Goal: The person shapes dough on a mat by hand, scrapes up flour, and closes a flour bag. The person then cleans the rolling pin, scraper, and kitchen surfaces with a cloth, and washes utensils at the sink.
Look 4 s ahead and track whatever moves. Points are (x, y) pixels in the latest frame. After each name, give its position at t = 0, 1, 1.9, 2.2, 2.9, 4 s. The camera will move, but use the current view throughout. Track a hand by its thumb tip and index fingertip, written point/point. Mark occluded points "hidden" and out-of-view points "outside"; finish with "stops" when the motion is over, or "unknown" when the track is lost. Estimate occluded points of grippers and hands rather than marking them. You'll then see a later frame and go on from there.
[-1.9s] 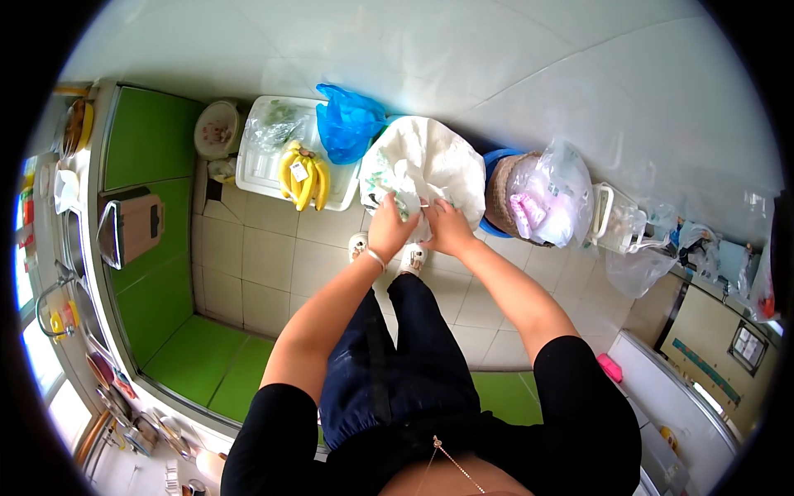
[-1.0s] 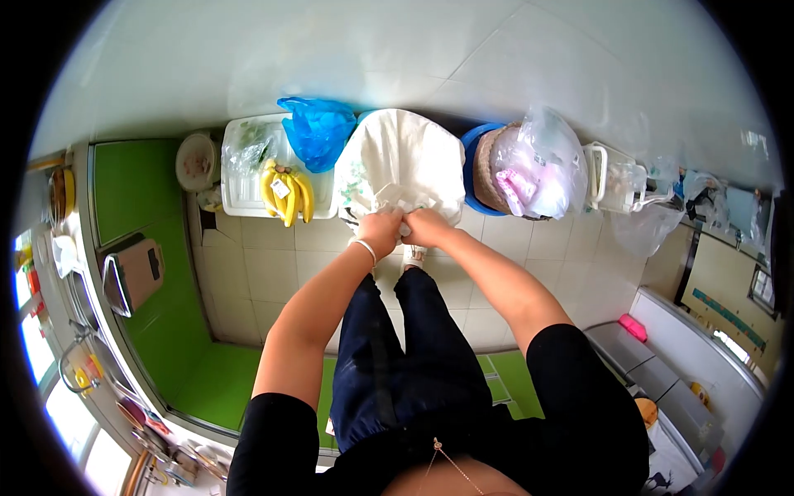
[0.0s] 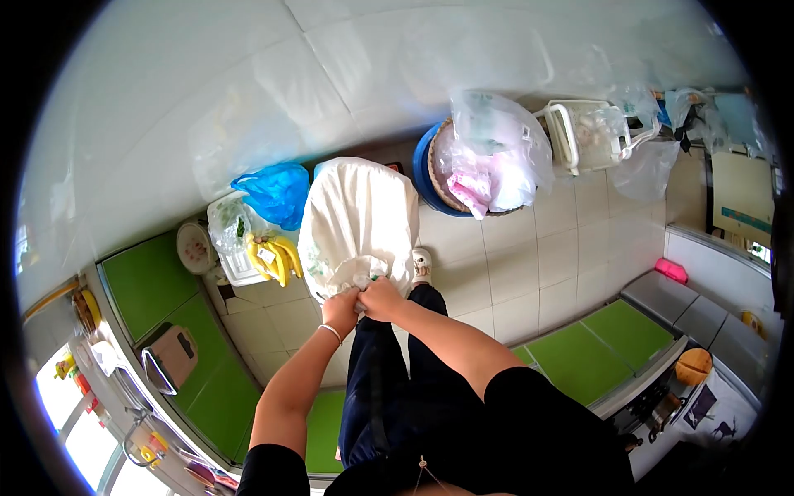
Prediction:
white flour bag: (359, 227) (328, 221) (321, 214) (331, 216) (297, 455) hidden
left hand: (357, 304)/(357, 296) (352, 276)/(355, 268) (344, 234)/(345, 206) (344, 228)/(348, 204) (264, 451)/(243, 447) outside
right hand: (369, 309)/(369, 305) (363, 282)/(359, 264) (361, 226)/(343, 203) (373, 235)/(355, 205) (257, 444)/(257, 432) outside

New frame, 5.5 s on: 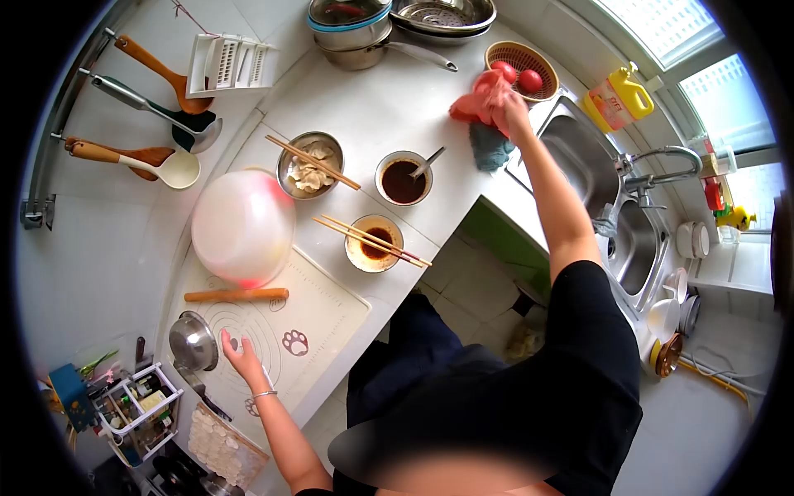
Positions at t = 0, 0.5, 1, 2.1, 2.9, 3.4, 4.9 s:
pink cloth: (484, 102) (549, 139) (289, 332) hidden (206, 484) (234, 466) (106, 444)
wooden rolling pin: (237, 295) (237, 295) (222, 327) (199, 475) (144, 469) (177, 476) (180, 391)
left hand: (244, 339)/(223, 329) (257, 307)/(258, 309) (269, 337)/(263, 334) outside/(282, 491) (156, 490)/(154, 477) outside/(158, 486) (253, 450)/(237, 445)
right hand: (500, 95)/(496, 92) (510, 142)/(509, 115) (268, 302)/(252, 282) (93, 453)/(93, 441) (210, 471)/(199, 467) (223, 459)/(218, 449) (92, 319)/(90, 310)

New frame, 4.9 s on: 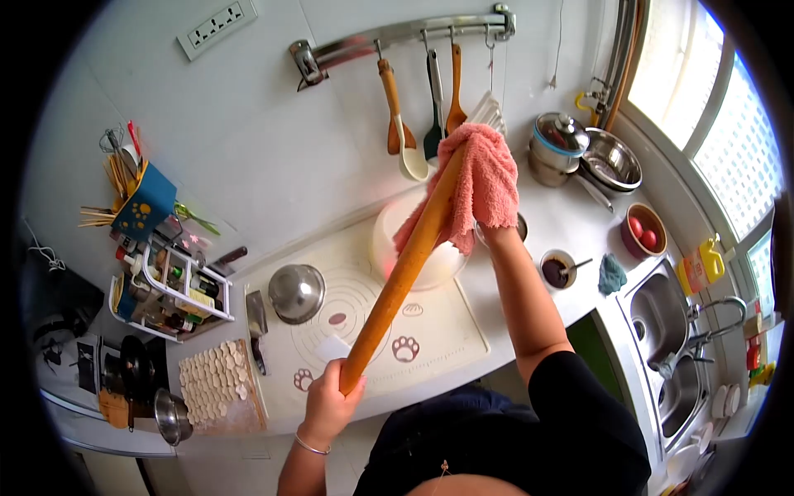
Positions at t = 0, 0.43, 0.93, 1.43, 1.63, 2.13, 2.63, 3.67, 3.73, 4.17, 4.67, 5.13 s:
pink cloth: (474, 184) (450, 111) (318, 50) (562, 2) (636, 58) (714, 184) (565, 212) (407, 362) (411, 364) (450, 372) (415, 342) (323, 336)
wooden rolling pin: (407, 267) (303, 211) (224, 320) (231, 170) (361, 34) (408, 16) hidden hidden hidden hidden (322, 113) (322, 113)
white plastic dough scraper: (333, 350) (333, 350) (333, 350) (333, 350) (333, 350) (333, 350) (333, 350) (333, 350) (333, 350) (336, 344) (310, 336) (310, 339)
left hand: (366, 379)/(352, 365) (334, 346)/(318, 332) (293, 390)/(282, 387) (276, 285)/(264, 271) (317, 100)/(304, 89) (357, 31)/(348, 16) (477, 127)/(454, 93) (389, 384)/(394, 375) (379, 379)/(382, 370) (348, 363)/(331, 338) (303, 347)/(299, 325) (286, 363)/(317, 325)
right hand: (448, 156)/(450, 151) (428, 92)/(437, 87) (327, 62)/(333, 60) (563, 12)/(553, 6) (643, 48)/(634, 36) (707, 177)/(713, 158) (526, 253)/(525, 218) (392, 345)/(399, 351) (404, 342)/(410, 350) (450, 346)/(448, 358) (389, 332)/(390, 327) (305, 357)/(298, 331)

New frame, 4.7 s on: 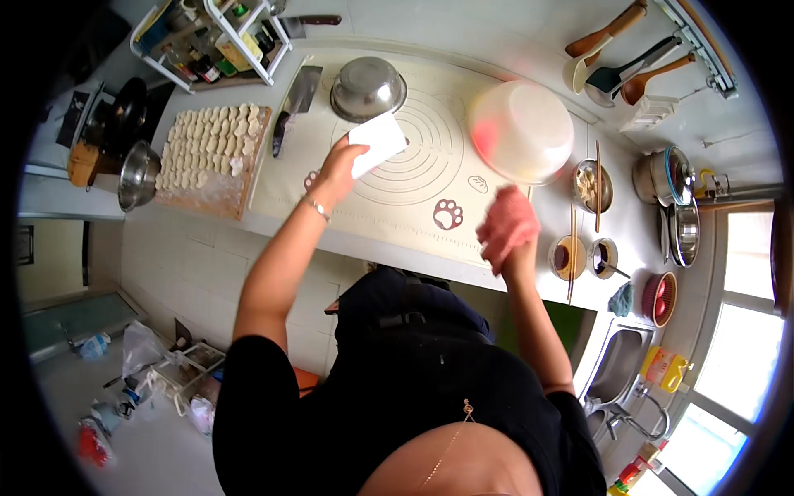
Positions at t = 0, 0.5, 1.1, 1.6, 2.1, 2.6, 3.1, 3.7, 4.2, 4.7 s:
pink cloth: (507, 228) (451, 157) (538, 168) (412, 213) (388, 204) (495, 171) (463, 213) (483, 197) (511, 191) (507, 186)
white plastic dough scraper: (377, 143) (395, 146) (439, 156) (383, 161) (387, 184) (391, 208) (390, 184) (397, 165) (504, 119) (517, 114)
left hand: (366, 150)/(373, 123) (394, 161)/(447, 139) (390, 152)/(412, 114) (327, 154)/(382, 115) (325, 189)/(400, 141) (362, 198)/(387, 146) (357, 170)/(334, 136) (342, 183)/(311, 143) (316, 141)/(374, 102) (467, 200)/(466, 187)
right hand: (490, 199)/(491, 194) (407, 167)/(422, 131) (496, 156)/(514, 132) (398, 208)/(404, 172) (357, 184)/(373, 145) (493, 145)/(482, 126) (438, 197)/(435, 185) (451, 175)/(463, 149) (475, 162)/(488, 126) (502, 154)/(504, 137)

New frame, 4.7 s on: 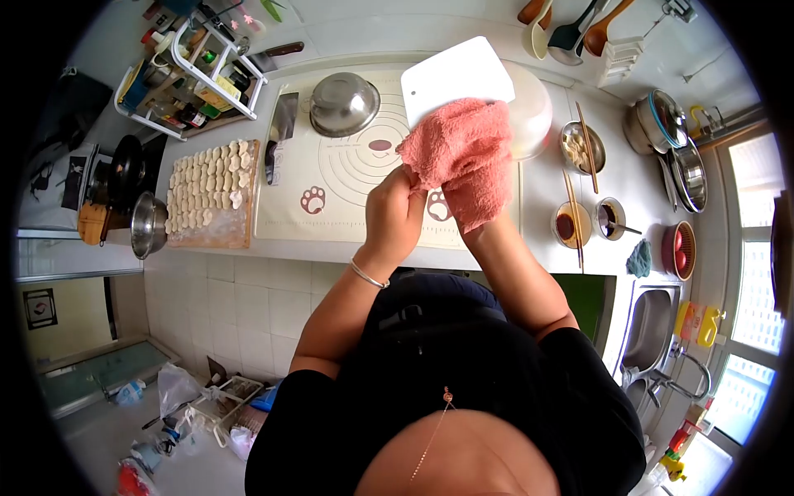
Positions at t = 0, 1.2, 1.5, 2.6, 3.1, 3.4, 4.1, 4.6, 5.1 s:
pink cloth: (463, 155) (432, 184) (368, 166) (279, 164) (188, 300) (138, 352) (102, 321) (95, 301) (85, 264)
white plastic dough scraper: (455, 84) (345, 162) (309, 144) (220, 203) (133, 309) (120, 347) (99, 342) (86, 329) (83, 277)
left hand: (430, 179)/(429, 167) (342, 170)/(343, 150) (308, 179)/(295, 165) (173, 211)/(198, 193) (120, 329)/(126, 308) (123, 359)/(127, 352) (101, 347)/(104, 346) (87, 330)/(86, 329) (75, 291)/(72, 286)
right hand: (447, 125)/(449, 110) (392, 175)/(406, 134) (319, 166)/(317, 128) (244, 153)/(240, 147) (169, 300)/(181, 310) (133, 364)/(131, 349) (103, 329)/(98, 327) (96, 309)/(93, 307) (84, 267)/(85, 265)

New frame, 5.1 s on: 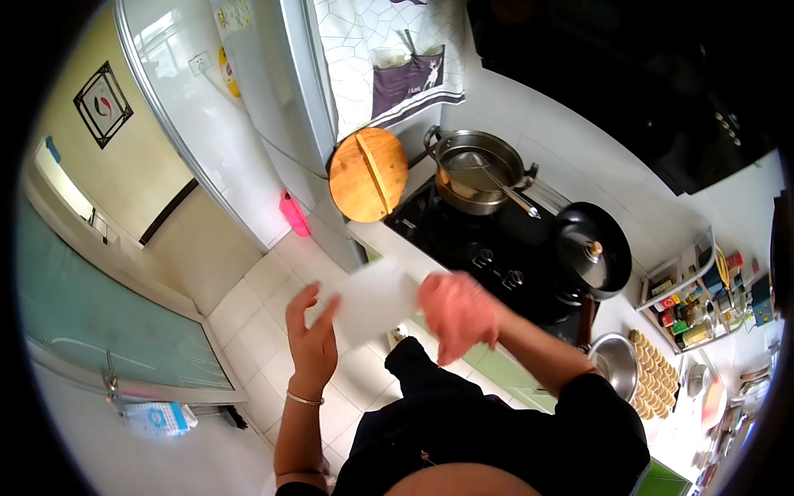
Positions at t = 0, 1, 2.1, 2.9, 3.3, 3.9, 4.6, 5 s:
pink cloth: (459, 314) (403, 42) (428, 96) (538, 477) outside (661, 494) hidden hidden
white plastic dough scraper: (371, 301) (387, 46) hidden hidden hidden hidden hidden hidden
large steel mixing bowl: (613, 367) (613, 367) (613, 367) (613, 367) (613, 367) (623, 378) (694, 469) hidden
left hand: (335, 324)/(343, 304) (316, 166)/(327, 153) (404, 95)/(416, 76) (529, 485)/(568, 471) (573, 402)/(573, 404) (591, 384)/(592, 379) (702, 465)/(698, 465) unknown
right hand: (436, 306)/(438, 302) (404, 28)/(401, 31) (424, 96)/(430, 83) (549, 469)/(547, 461) outside (670, 493)/(666, 491) unknown

